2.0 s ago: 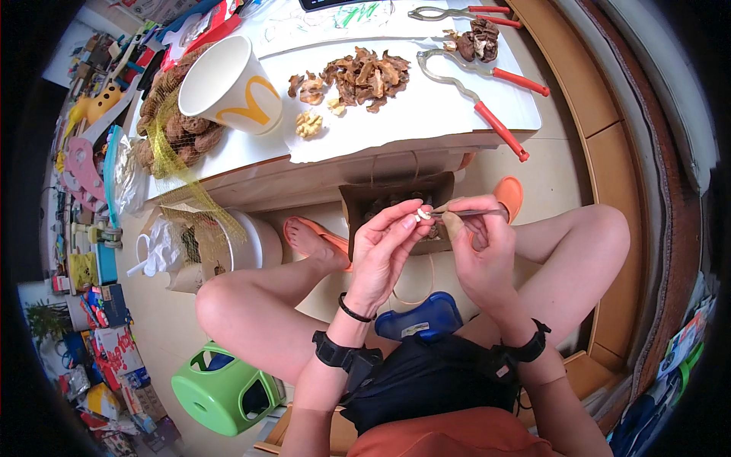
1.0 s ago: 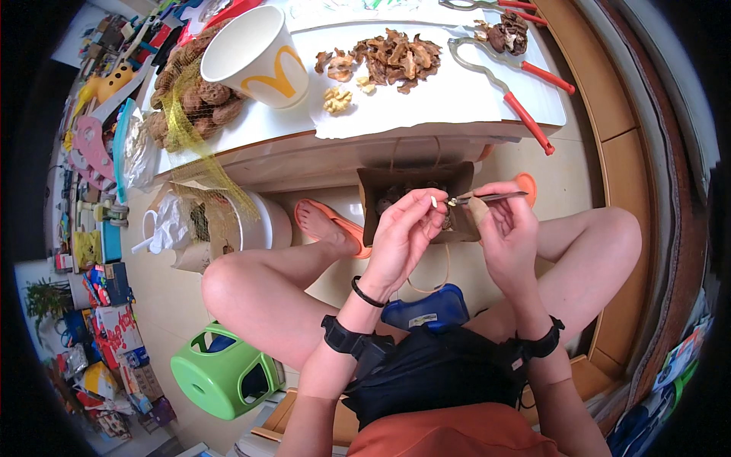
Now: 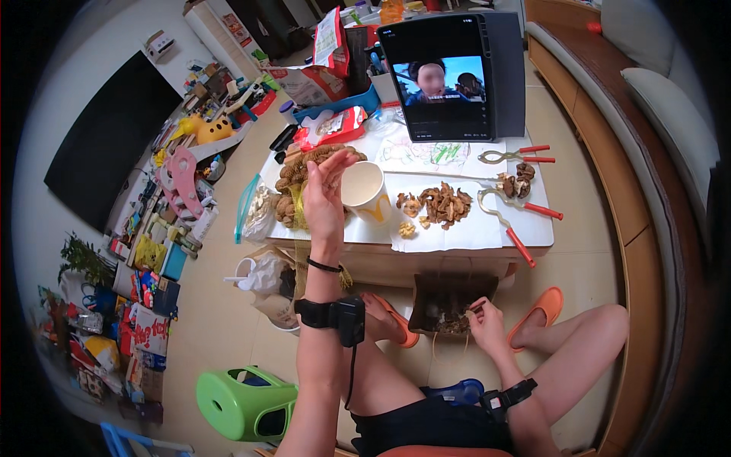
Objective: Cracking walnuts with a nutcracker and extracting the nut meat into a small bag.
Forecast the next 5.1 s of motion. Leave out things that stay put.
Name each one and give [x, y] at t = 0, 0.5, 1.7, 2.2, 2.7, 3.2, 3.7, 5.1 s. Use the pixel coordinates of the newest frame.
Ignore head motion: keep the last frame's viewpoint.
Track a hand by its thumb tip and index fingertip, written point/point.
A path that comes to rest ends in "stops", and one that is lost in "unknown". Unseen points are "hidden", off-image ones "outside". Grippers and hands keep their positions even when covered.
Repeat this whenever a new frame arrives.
metal tweezers: [475, 308] [479, 300] [486, 304] [484, 306] [510, 289] [499, 296] [497, 296] [510, 291]
yellowish walnut kernel piece: [424, 222] [424, 222] hidden hidden [472, 271] [470, 297] [466, 300] [482, 297]
left hand: [312, 163]/[344, 152] [401, 246]/[408, 267] [426, 227]/[421, 217] [422, 217]/[424, 209] [463, 271]/[472, 261] [462, 300]/[470, 287] [455, 298]/[463, 293] [473, 297]/[481, 293]
right hand: [474, 314]/[475, 308] [471, 307]/[472, 301] [481, 308]/[482, 302] [478, 311]/[479, 306] [503, 298]/[506, 286] [488, 302]/[489, 292] [485, 304]/[488, 294] [498, 297]/[500, 290]

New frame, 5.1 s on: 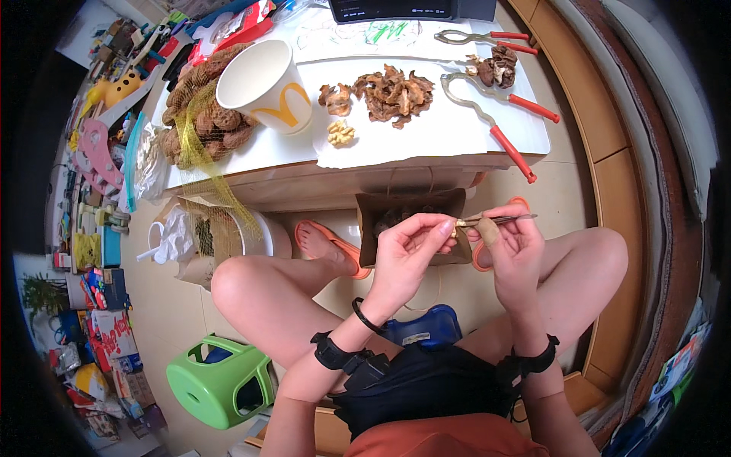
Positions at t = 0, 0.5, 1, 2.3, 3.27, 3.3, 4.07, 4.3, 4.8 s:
metal tweezers: [499, 218] [473, 226] [492, 224] [491, 210] [479, 216] [481, 216] [472, 222] [494, 218] [489, 216]
left hand: [446, 228]/[455, 221] [445, 234]/[446, 220] [458, 221]/[461, 214] [453, 237]/[460, 211] [449, 236]/[445, 200] [448, 237]/[446, 202] [445, 236]/[452, 220] stops
right hand: [484, 226]/[484, 217] [471, 246]/[472, 230] [490, 235]/[492, 221] [483, 220]/[480, 209] [488, 212]/[480, 210] [488, 213]/[480, 212] [481, 222]/[482, 217] [482, 222]/[483, 214] [485, 219]/[483, 210]

